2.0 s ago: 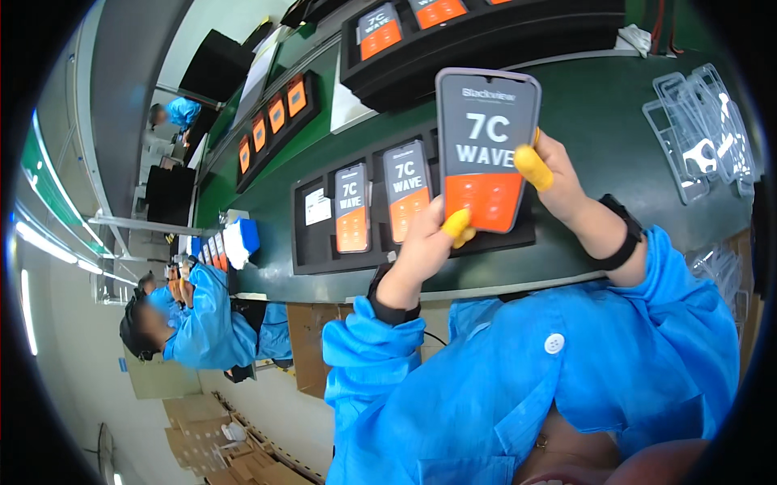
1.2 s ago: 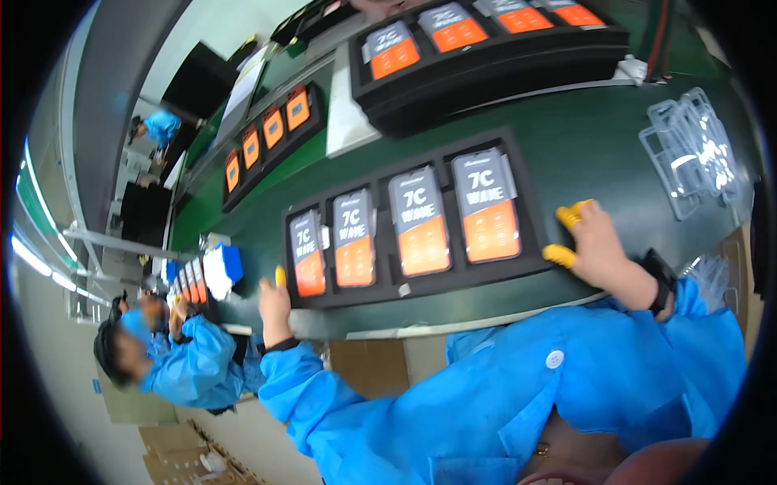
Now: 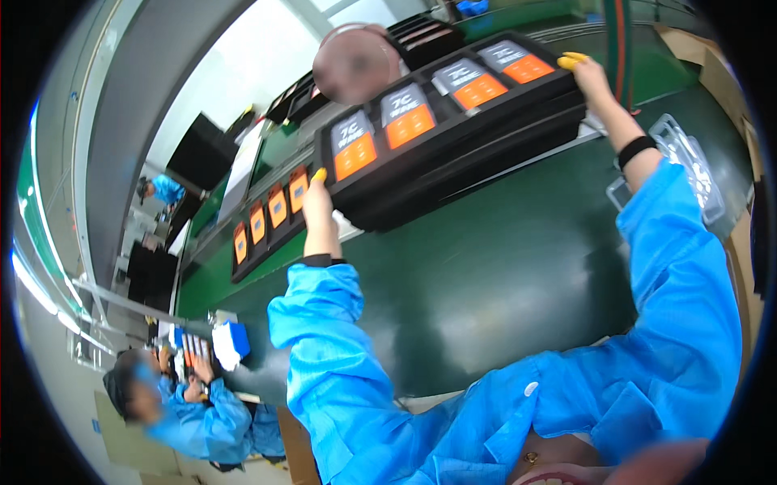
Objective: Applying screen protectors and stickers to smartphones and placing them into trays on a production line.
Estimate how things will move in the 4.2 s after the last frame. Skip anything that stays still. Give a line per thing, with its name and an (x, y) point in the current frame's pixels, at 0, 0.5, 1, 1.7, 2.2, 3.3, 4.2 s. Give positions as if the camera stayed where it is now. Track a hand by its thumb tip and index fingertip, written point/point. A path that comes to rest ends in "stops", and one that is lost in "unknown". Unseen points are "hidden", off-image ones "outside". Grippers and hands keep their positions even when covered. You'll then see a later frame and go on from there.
black foam tray: (273, 222) (270, 225) (280, 222) (280, 225) (278, 223) (373, 321) (373, 310)
orange smartphone with 7C WAVE film: (299, 192) (297, 193) (310, 189) (305, 200) (295, 200) (424, 291) (425, 278)
orange smartphone with 7C WAVE film: (277, 206) (276, 209) (286, 202) (282, 209) (276, 211) (372, 299) (371, 285)
orange smartphone with 7C WAVE film: (257, 224) (253, 225) (264, 219) (263, 219) (259, 219) (326, 305) (324, 296)
orange smartphone: (240, 244) (237, 243) (247, 236) (247, 232) (243, 231) (291, 318) (290, 313)
left hand: (316, 175)/(323, 171) (308, 215)/(299, 218) (339, 197)/(332, 192) (328, 218)/(314, 220) (300, 223)/(295, 222) (463, 354)/(444, 333) (431, 311)/(408, 302)
right hand: (571, 63)/(560, 55) (521, 229)/(512, 207) (518, 276)/(512, 261) (494, 281)/(487, 266) (490, 281)/(482, 269) (552, 258)/(553, 241) (658, 197)/(670, 183)

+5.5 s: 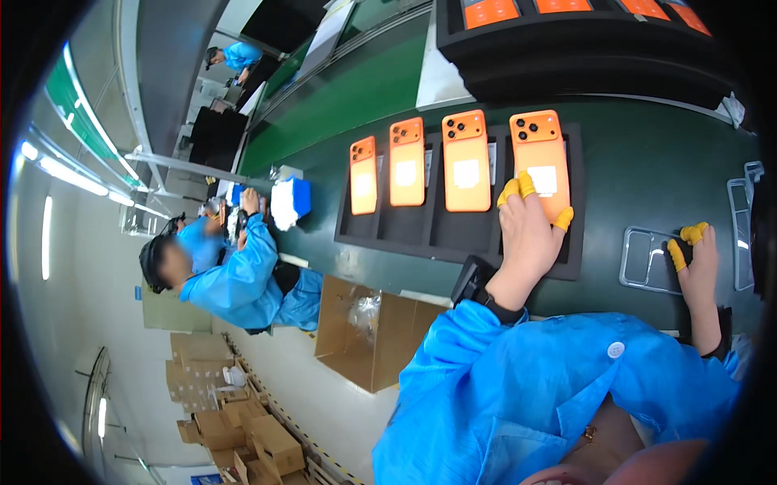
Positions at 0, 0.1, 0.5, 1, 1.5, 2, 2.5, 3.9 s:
orange smartphone with 7C WAVE film: (541, 167) (541, 174) (538, 174) (514, 184) (660, 222) (637, 282) (649, 256) (634, 234)
clear phone case: (658, 261) (655, 266) (654, 268) (650, 265) (647, 273) (663, 260) (663, 265) (651, 242)
left hand: (560, 212)/(526, 183) (565, 216)/(528, 187) (562, 215)/(522, 182) (512, 198)/(516, 179) (631, 269)/(625, 197) (610, 277)/(624, 230) (613, 279)/(627, 229) (635, 274)/(619, 226)
right hand: (679, 247)/(689, 235) (675, 251)/(684, 241) (674, 249)/(685, 240) (672, 249)/(677, 241) (691, 237)/(685, 216) (670, 306)/(675, 296) (649, 281)/(668, 221) (630, 259)/(679, 205)

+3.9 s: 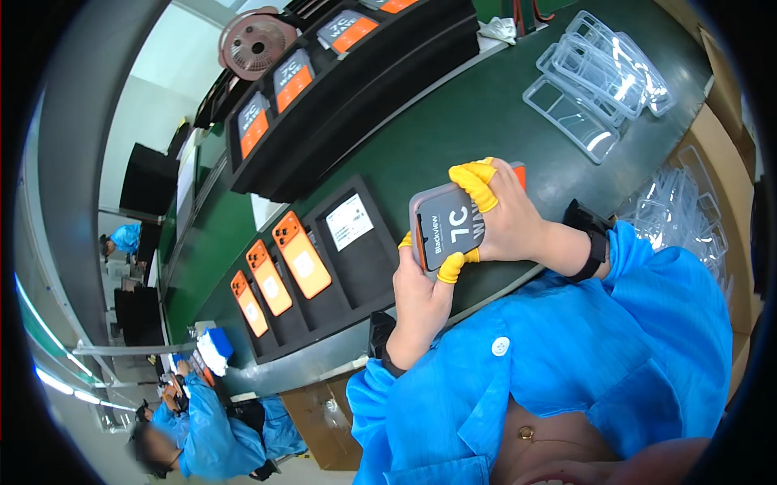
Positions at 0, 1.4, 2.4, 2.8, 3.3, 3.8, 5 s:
orange smartphone with 7C WAVE film: (464, 216) (452, 204) (441, 183) (332, 256) (357, 246) stops
orange smartphone with 7C WAVE film: (301, 255) (301, 255) (301, 255) (301, 255) (302, 251) (296, 255) (482, 226)
clear phone case: (464, 216) (452, 204) (441, 183) (332, 256) (357, 246) stops
clear phone case: (571, 119) (571, 119) (571, 119) (569, 116) (501, 199) (500, 207) (482, 230)
left hand: (460, 253)/(425, 227) (443, 227)/(419, 200) (460, 245)/(454, 237) (317, 285)/(326, 277) (305, 285)/(291, 282) (294, 267)/(291, 267) (471, 267)/(438, 214)
right hand: (455, 243)/(454, 171) (463, 215)/(474, 190) (449, 172)/(441, 165) (556, 133)/(565, 120) (503, 224)/(504, 200) (504, 184)/(509, 171) (510, 240)/(492, 173)

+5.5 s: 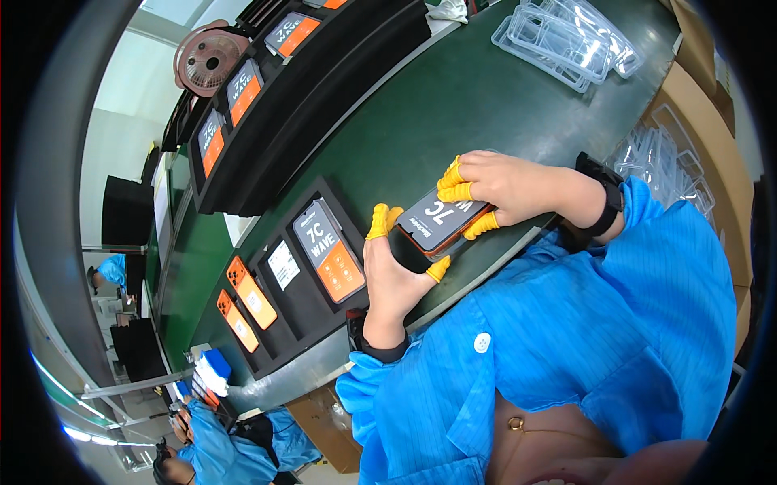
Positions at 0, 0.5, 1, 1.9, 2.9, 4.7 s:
orange smartphone with 7C WAVE film: (443, 216) (471, 223) (430, 215) (410, 221) (392, 280) (296, 288)
clear phone case: (443, 223) (465, 208) (430, 215) (411, 221) (391, 279) (296, 288)
left hand: (441, 257)/(387, 208) (448, 260)/(404, 216) (441, 276)/(361, 230) (404, 245)/(387, 245) (422, 281)/(418, 260) (256, 310)/(259, 312)
right hand: (475, 225)/(447, 198) (490, 236)/(468, 209) (455, 242)/(427, 165) (429, 229)/(419, 179) (429, 288)/(410, 246) (481, 77)/(499, 59)

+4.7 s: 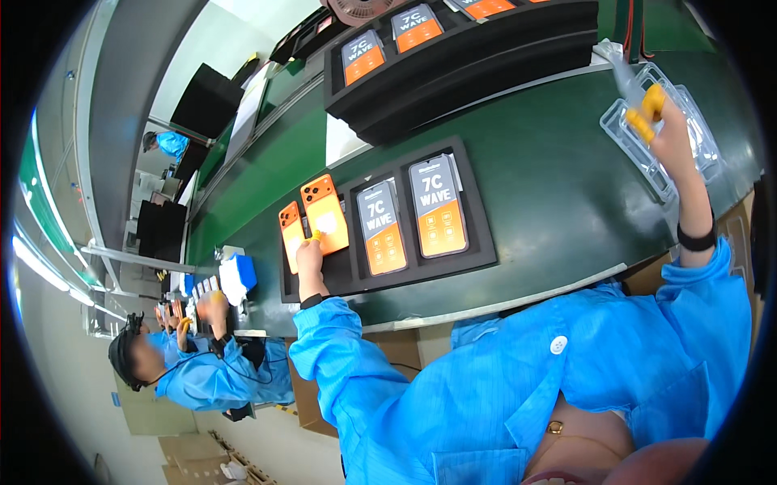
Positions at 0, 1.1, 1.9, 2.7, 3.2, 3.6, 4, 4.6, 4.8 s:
orange smartphone with 7C WAVE film: (324, 215) (586, 242) (561, 214) (551, 209) (574, 199) (566, 195) (391, 228) (337, 238) (337, 238)
clear phone case: (631, 87) (576, 219) (553, 216) (550, 209) (576, 197) (568, 194) (393, 227) (337, 238) (337, 238)
left hand: (315, 236)/(315, 241) (542, 264)/(527, 206) (559, 267)/(515, 205) (528, 229)/(513, 202) (553, 265)/(545, 246) (538, 258)/(530, 239) (375, 263)/(386, 257) (407, 248)/(392, 222) (576, 307)/(579, 247)
right hand: (627, 118)/(644, 111) (599, 252)/(594, 228) (558, 242)/(577, 171) (557, 232)/(571, 190) (575, 234)/(572, 185) (555, 226)/(564, 191) (554, 227)/(558, 175) (560, 203)/(568, 171) (531, 184)/(538, 149)

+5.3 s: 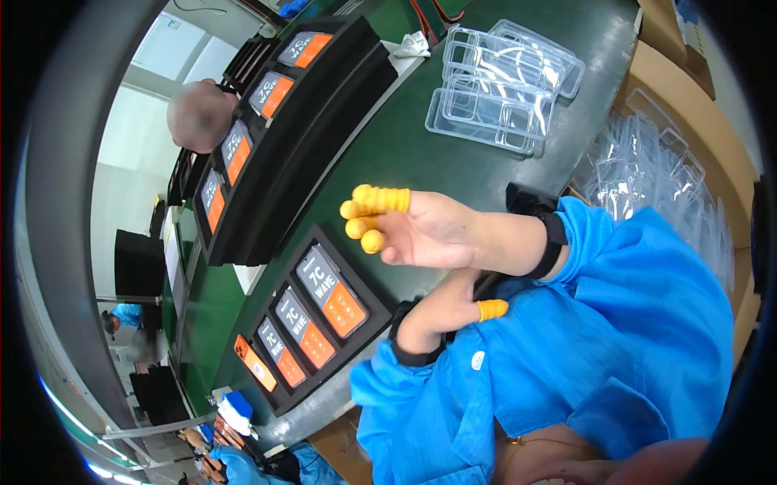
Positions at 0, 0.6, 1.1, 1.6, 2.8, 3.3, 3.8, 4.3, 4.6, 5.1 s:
orange smartphone: (255, 364) (255, 364) (255, 364) (255, 364) (255, 366) (326, 289) (348, 269) (346, 268) (350, 268) (357, 259)
clear phone case: (480, 121) (480, 121) (480, 121) (480, 121) (459, 220) (454, 185) (446, 232) (438, 217) (445, 211) (454, 227)
left hand: (500, 302)/(502, 249) (410, 277)/(401, 254) (424, 299)/(419, 294) (386, 314)/(385, 304) (252, 377)/(256, 372) (314, 329)/(323, 306) (339, 315)/(345, 287) (341, 311)/(347, 285) (346, 308)/(350, 285) (363, 306)/(363, 278)
right hand: (369, 189)/(356, 210) (411, 280)/(383, 267) (446, 329)/(405, 322) (462, 272)/(442, 257) (468, 187)/(463, 168) (487, 189)/(466, 182) (472, 248)/(462, 245) (474, 227)/(466, 228) (466, 207)/(472, 183) (429, 222)/(424, 216)

